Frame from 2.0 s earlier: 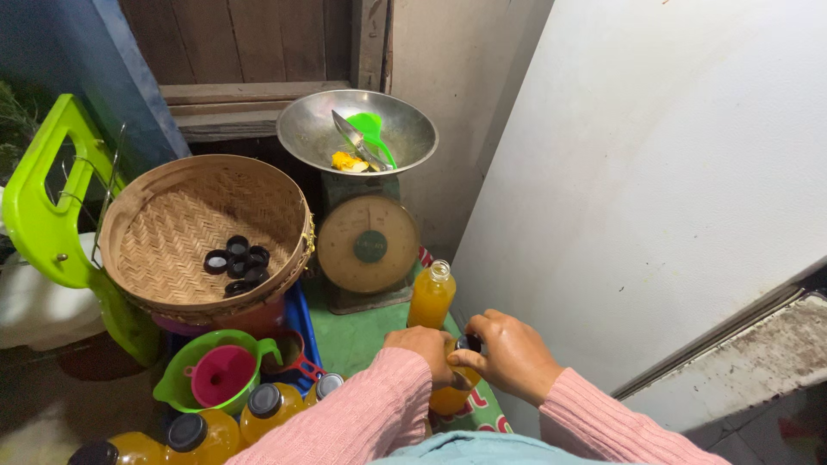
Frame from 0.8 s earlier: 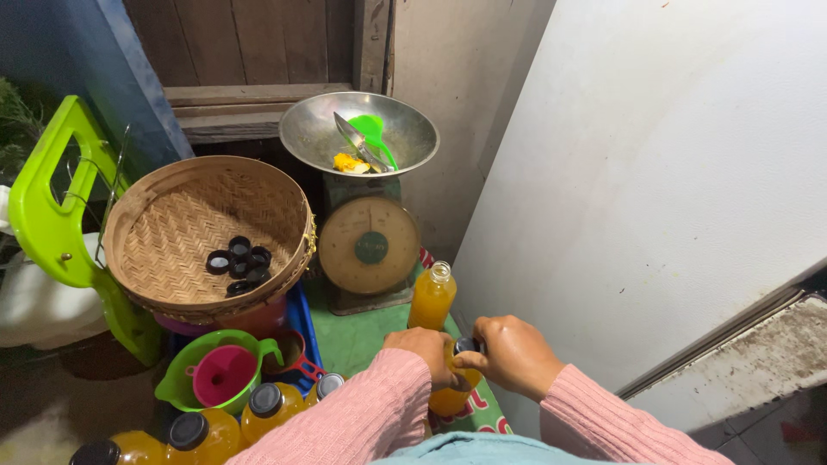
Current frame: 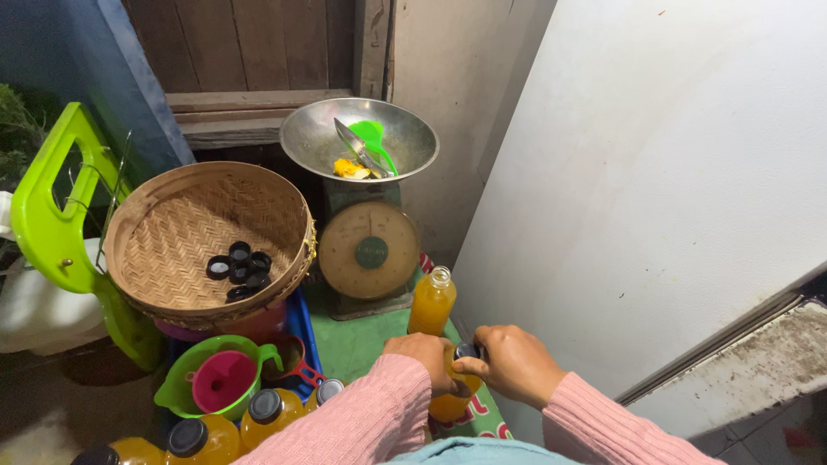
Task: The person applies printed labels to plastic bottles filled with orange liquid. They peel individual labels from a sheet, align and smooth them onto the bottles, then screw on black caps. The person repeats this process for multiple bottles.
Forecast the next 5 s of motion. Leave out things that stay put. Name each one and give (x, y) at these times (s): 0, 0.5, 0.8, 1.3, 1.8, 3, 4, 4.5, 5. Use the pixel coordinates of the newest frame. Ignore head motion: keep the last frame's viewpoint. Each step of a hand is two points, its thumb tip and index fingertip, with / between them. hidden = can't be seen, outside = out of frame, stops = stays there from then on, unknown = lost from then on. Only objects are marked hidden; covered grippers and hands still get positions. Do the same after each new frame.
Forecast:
plastic bottle of orange liquid: (452, 391) (451, 396) (453, 394) (454, 392) (450, 391) (488, 328) (484, 342) (480, 330) (464, 360)
black bottle cap: (468, 353) (464, 363) (469, 350) (470, 350) (465, 356) (501, 243) (497, 257) (508, 263) (488, 319)
left hand: (467, 397)/(442, 364) (465, 402)/(447, 366) (469, 397)/(446, 368) (466, 399)/(446, 367) (456, 406)/(445, 360) (522, 355)/(505, 291) (515, 359)/(499, 303) (510, 360)/(486, 299) (429, 374)/(427, 342)
right hand: (458, 371)/(483, 357) (472, 379)/(455, 365) (457, 363)/(467, 339) (457, 360)/(476, 352) (462, 373)/(455, 346) (516, 249)/(486, 227) (509, 259)/(486, 242) (484, 285)/(493, 262) (467, 338)/(479, 316)

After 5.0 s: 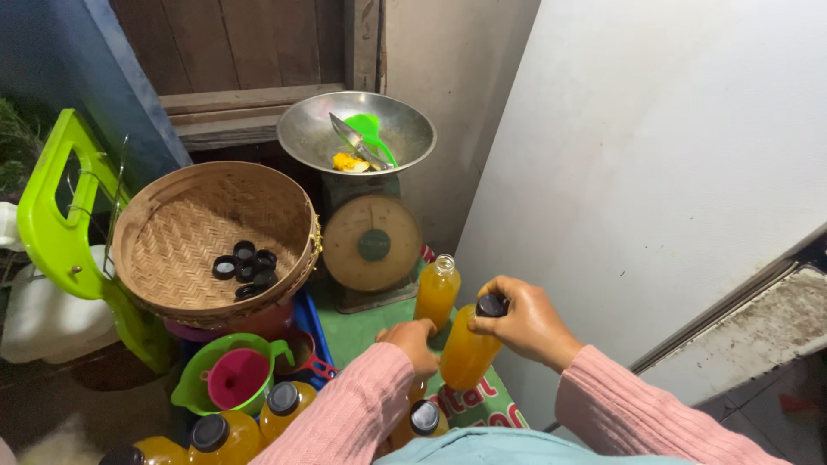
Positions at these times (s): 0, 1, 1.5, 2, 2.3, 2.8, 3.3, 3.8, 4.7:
plastic bottle of orange liquid: (469, 346) (452, 363) (456, 369) (435, 390) (435, 390) (435, 390) (435, 390) hidden hidden
black bottle cap: (491, 305) (467, 334) (472, 339) (461, 350) (453, 358) (437, 373) (437, 373) hidden hidden
left hand: (435, 362)/(432, 331) (425, 362)/(432, 338) (434, 363)/(438, 344) (407, 352)/(383, 321) (343, 430)/(292, 391) outside outside unknown
right hand: (471, 324)/(483, 302) (452, 355)/(460, 327) (458, 361)/(468, 331) (433, 351)/(445, 309) (376, 417)/(376, 340) outside outside unknown

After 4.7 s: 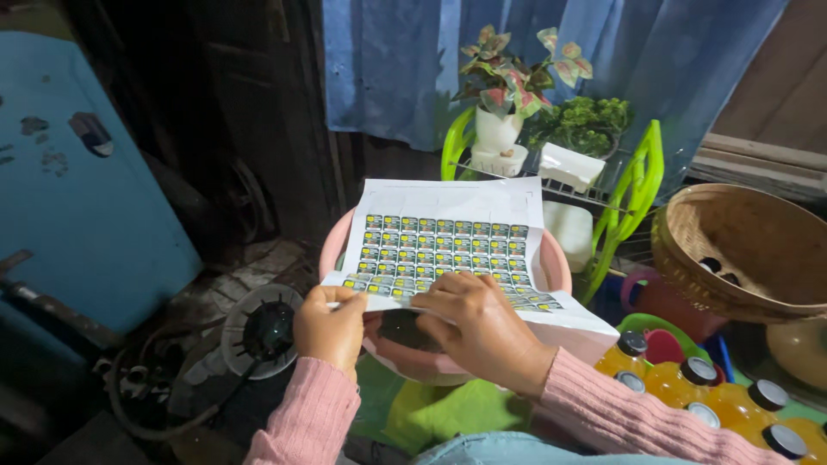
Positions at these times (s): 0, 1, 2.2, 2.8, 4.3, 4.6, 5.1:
left hand: (363, 296)/(356, 296) (361, 333)/(347, 306) (356, 341)/(356, 320) (355, 342)/(356, 316) (361, 332)/(360, 315) (362, 332)/(358, 314) (364, 338)/(353, 318)
right hand: (423, 327)/(419, 310) (373, 333)/(382, 322) (377, 323)/(380, 322) (368, 334)/(379, 332) (368, 333)/(371, 326) (380, 316)/(374, 315) (385, 326)/(378, 322)

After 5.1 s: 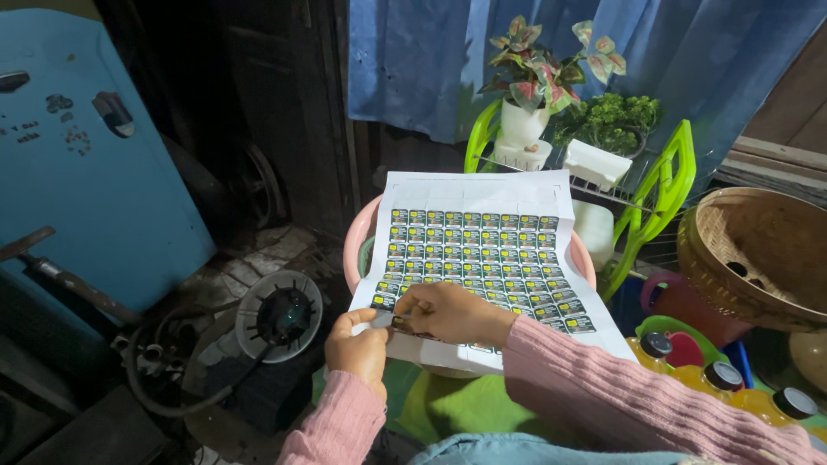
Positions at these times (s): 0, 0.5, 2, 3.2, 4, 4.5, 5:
left hand: (386, 332)/(374, 312) (382, 339)/(377, 314) (382, 344)/(378, 316) (382, 347)/(380, 318) (382, 344)/(378, 314) (380, 346)/(378, 318) (397, 339)/(395, 315)
right hand: (409, 322)/(402, 317) (400, 331)/(394, 318) (404, 329)/(395, 319) (402, 338)/(400, 320) (409, 319)/(395, 321) (401, 334)/(400, 322) (420, 341)/(433, 311)

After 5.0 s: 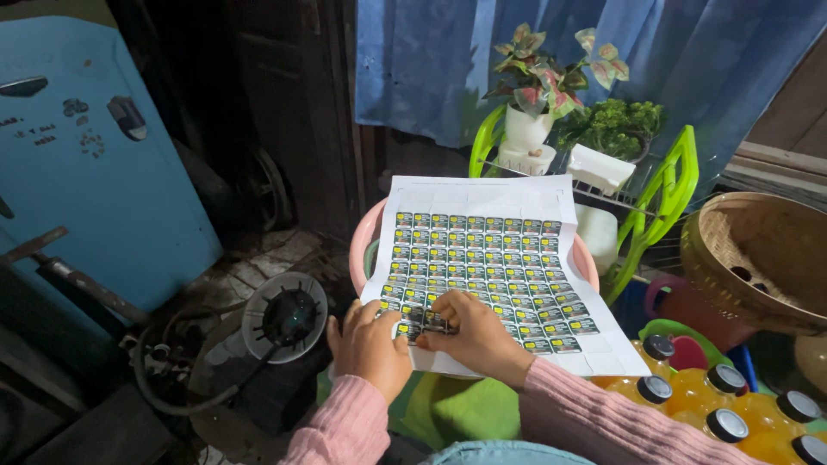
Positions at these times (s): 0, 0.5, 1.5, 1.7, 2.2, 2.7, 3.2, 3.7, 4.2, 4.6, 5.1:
sheet of printed labels: (479, 269) (478, 269) (477, 266) (475, 266) (476, 267) (476, 267) (479, 267) (470, 251) stops
small black and yellow label: (408, 329) (408, 329) (408, 329) (407, 328) (411, 326) (412, 324) (410, 313) (451, 315) (494, 322) (527, 329) (679, 399)
left hand: (402, 340)/(400, 316) (401, 343)/(398, 327) (399, 338)/(398, 320) (400, 337)/(399, 327) (399, 327)/(401, 325) (397, 326)/(401, 318) (399, 302)/(394, 303) (438, 303)/(439, 304) (480, 314)/(479, 316) (517, 318)/(514, 326) (668, 381)/(660, 388)
right hand: (425, 343)/(438, 313) (423, 346)/(436, 320) (424, 341)/(435, 320) (427, 338)/(434, 319) (420, 345)/(434, 321) (420, 345)/(434, 323) (428, 337)/(433, 318) (467, 317)/(462, 323) (513, 321)/(502, 322) (545, 335)/(544, 338) (698, 416)/(689, 416)

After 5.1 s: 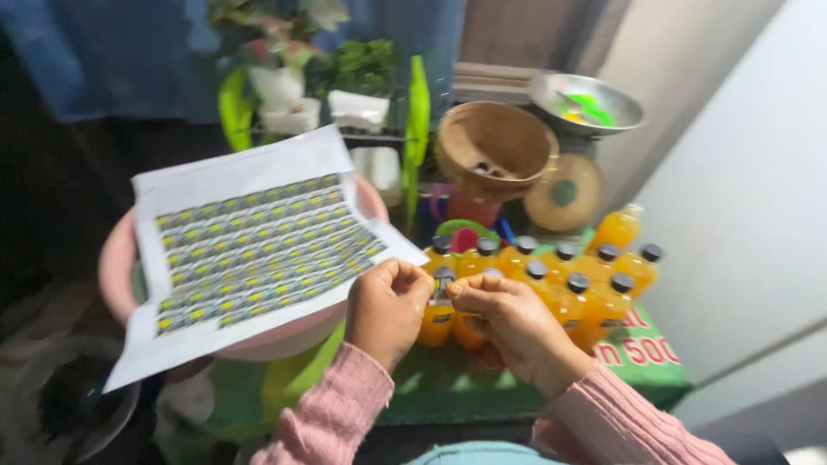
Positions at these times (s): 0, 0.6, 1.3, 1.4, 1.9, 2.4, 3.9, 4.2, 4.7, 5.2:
plastic bottle of orange liquid: (633, 273) (633, 273) (633, 273) (633, 273) (633, 273) (626, 267) (672, 197) (676, 204) stops
black bottle cap: (651, 252) (651, 252) (651, 252) (651, 252) (651, 252) (640, 245) (684, 122) (693, 134) (689, 143) (681, 150)
small black and yellow label: (442, 287) (669, 333) (701, 295) (705, 274) (673, 227) hidden (721, 138) (706, 129) (697, 149) (712, 177)
left hand: (427, 277)/(425, 285) (618, 330)/(608, 326) (649, 288)/(637, 283) (656, 264)/(647, 259) (640, 226)/(632, 223) (624, 222)/(615, 220) (657, 162)/(683, 185) (638, 165)/(694, 193) (680, 185)/(673, 196) (676, 180)/(677, 190)
right hand: (457, 292)/(454, 295) (692, 343)/(687, 346) (714, 305)/(709, 305) (715, 284)/(711, 285) (656, 247)/(678, 231) (624, 258)/(639, 227) (738, 151)/(720, 151) (698, 180)/(692, 149) (687, 170)/(688, 162) (733, 174)/(711, 183)

